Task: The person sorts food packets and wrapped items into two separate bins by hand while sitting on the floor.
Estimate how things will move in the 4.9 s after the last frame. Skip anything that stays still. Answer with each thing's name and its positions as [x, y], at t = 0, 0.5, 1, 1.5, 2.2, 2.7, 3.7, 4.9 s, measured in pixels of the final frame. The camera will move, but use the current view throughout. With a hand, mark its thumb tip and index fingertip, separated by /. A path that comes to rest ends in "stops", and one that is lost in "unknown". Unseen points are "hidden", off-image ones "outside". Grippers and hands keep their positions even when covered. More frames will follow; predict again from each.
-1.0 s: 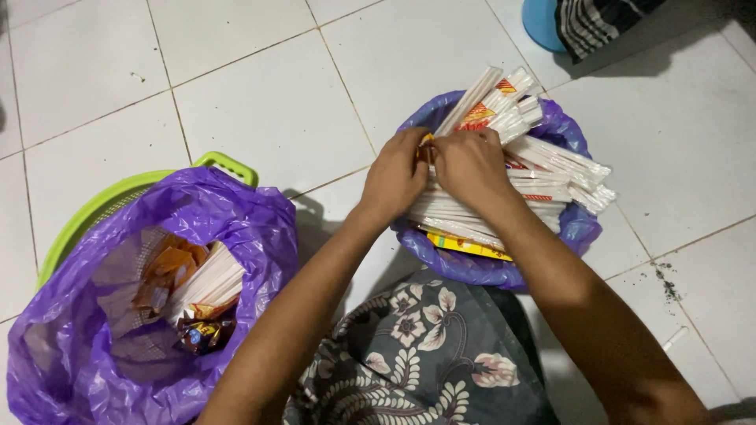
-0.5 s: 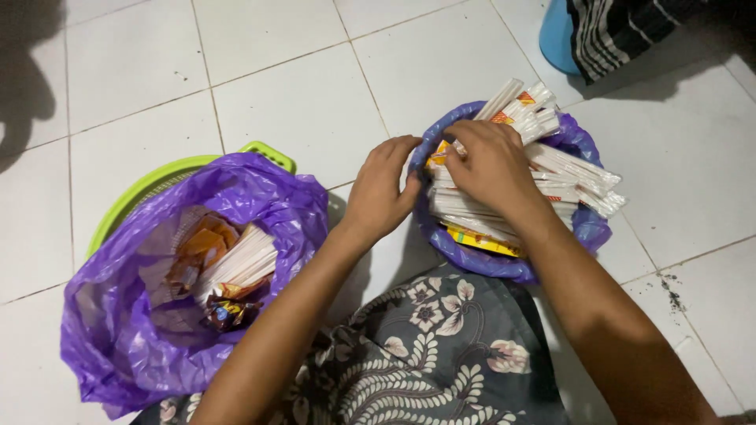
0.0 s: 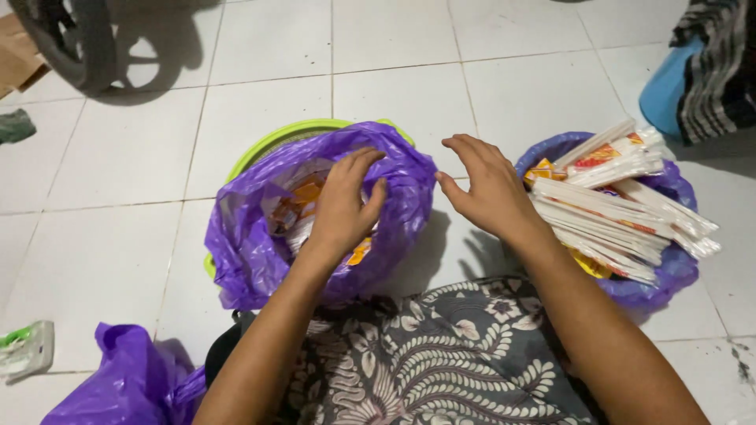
orange-yellow sachet with white print: hidden hidden hidden [280, 188] [376, 209] [391, 207] [381, 208] [378, 231]
left hand: [382, 184]/[379, 153] [268, 194]/[265, 176] [249, 184]/[248, 167] [245, 184]/[245, 168] [346, 204]/[345, 190] [375, 211]/[377, 199] [373, 214]/[374, 203] [364, 193]/[363, 217]
right hand: [441, 178]/[448, 141] [306, 206]/[302, 171] [294, 200]/[298, 186] [300, 188]/[302, 182] [384, 194]/[386, 187] [401, 207]/[398, 193] [418, 214]/[403, 207] [376, 245]/[373, 232]

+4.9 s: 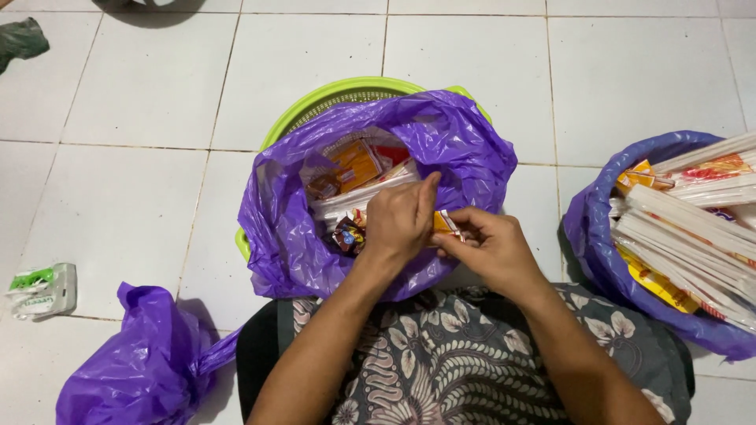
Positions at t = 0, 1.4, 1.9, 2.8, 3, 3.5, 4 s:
orange-yellow sachet with white print: [445, 224] [449, 201] [470, 205] [484, 209] [482, 216] [483, 210] [481, 230]
left hand: [437, 179]/[428, 205] [444, 208]/[435, 189] [452, 211]/[451, 182] [484, 247]/[493, 219] [492, 239]/[469, 193] [482, 232]/[466, 201] [460, 235]/[471, 218]
right hand: [440, 239]/[437, 223] [458, 215]/[463, 210] [461, 213]/[459, 199] [492, 195]/[482, 196] [500, 190]/[483, 202] [524, 206]/[503, 174] [487, 203]/[491, 218]

